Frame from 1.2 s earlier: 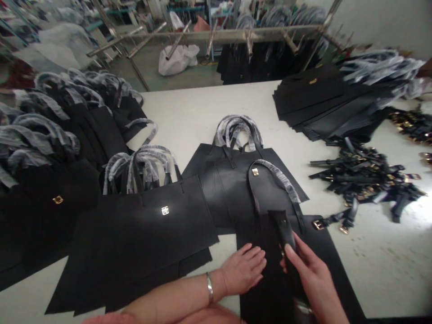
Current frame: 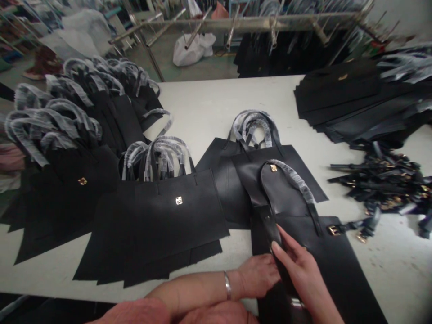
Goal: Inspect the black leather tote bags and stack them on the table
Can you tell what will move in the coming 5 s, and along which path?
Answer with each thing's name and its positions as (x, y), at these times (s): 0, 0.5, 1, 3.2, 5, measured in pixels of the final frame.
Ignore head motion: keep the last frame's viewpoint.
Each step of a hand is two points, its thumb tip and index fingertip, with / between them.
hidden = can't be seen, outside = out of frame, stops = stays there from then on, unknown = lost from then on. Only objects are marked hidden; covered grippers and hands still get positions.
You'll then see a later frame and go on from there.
black handheld thread trimmer: (272, 232) (269, 257) (267, 265) (250, 241) hidden
black leather tote panel with handle: (312, 270) (311, 276) (308, 279) (304, 276) hidden
left hand: (275, 283)/(279, 279) (253, 220)/(255, 214) (250, 223)/(251, 220) (247, 272)/(252, 267) unknown
right hand: (271, 242)/(273, 227) (273, 272)/(272, 255) (273, 280)/(269, 261) (252, 247)/(254, 233) unknown

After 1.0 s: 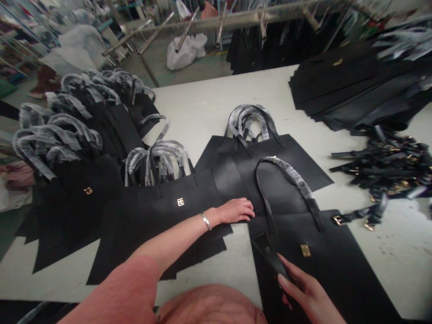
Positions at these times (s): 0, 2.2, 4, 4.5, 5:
black handheld thread trimmer: (271, 259) (253, 236) hidden (414, 321) (327, 278)
black leather tote panel with handle: (314, 270) (310, 268) hidden (278, 252) (270, 255)
left hand: (252, 218)/(254, 215) (253, 267)/(257, 262) unknown
right hand: (277, 273)/(274, 255) (254, 241)/(257, 228) unknown

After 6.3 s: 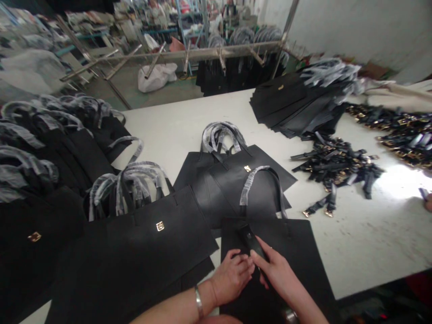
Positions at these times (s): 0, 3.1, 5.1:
black handheld thread trimmer: (252, 245) (330, 269) hidden
black leather tote panel with handle: (273, 268) (233, 194) (233, 194)
black leather tote panel with handle: (145, 254) (268, 269) (302, 246)
left hand: (252, 277)/(257, 269) (263, 271)/(265, 239) (297, 255)/(305, 245)
right hand: (253, 253)/(254, 240) (328, 278)/(327, 267) unknown

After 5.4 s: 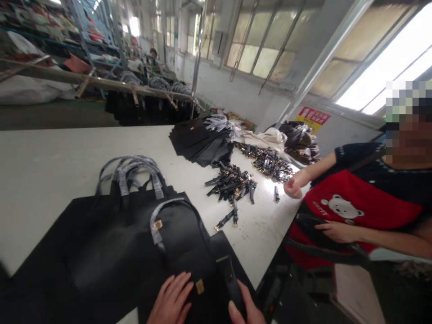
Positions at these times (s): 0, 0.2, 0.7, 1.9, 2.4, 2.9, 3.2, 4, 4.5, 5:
black handheld thread trimmer: hidden (219, 289) (179, 281) (169, 272) (168, 308) (166, 305) (169, 309) (144, 303) (138, 284) (175, 284)
black leather tote panel with handle: (192, 293) (211, 307) (205, 301) (204, 302) (200, 295) (200, 298) (203, 301) (202, 285) (201, 284) (206, 282)
left hand: (192, 293)/(199, 278) (176, 319)/(182, 296) (178, 321)/(181, 301) (165, 321)/(175, 309) (150, 290)/(147, 294) (150, 287)/(144, 297) (150, 283)/(144, 290) outside outside outside

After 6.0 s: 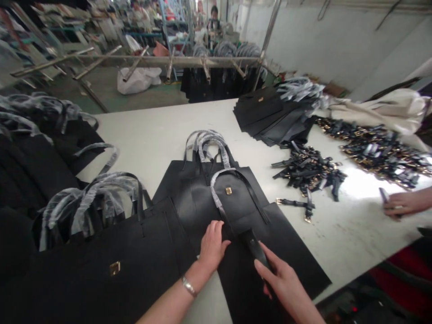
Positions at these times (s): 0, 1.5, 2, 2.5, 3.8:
black handheld thread trimmer: (257, 252) (379, 323) (376, 320) (374, 315) (286, 260)
black leather tote panel with handle: (270, 261) (255, 259) (257, 265) (259, 272) (255, 281)
right hand: (258, 260)/(257, 244) (377, 308)/(373, 302) unknown

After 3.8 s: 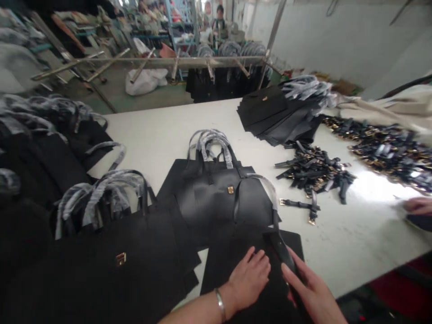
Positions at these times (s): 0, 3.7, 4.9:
black leather tote panel with handle: (108, 281) (242, 254) (253, 273)
left hand: (268, 280)/(271, 266) (225, 213)/(215, 194) (254, 262)/(259, 245)

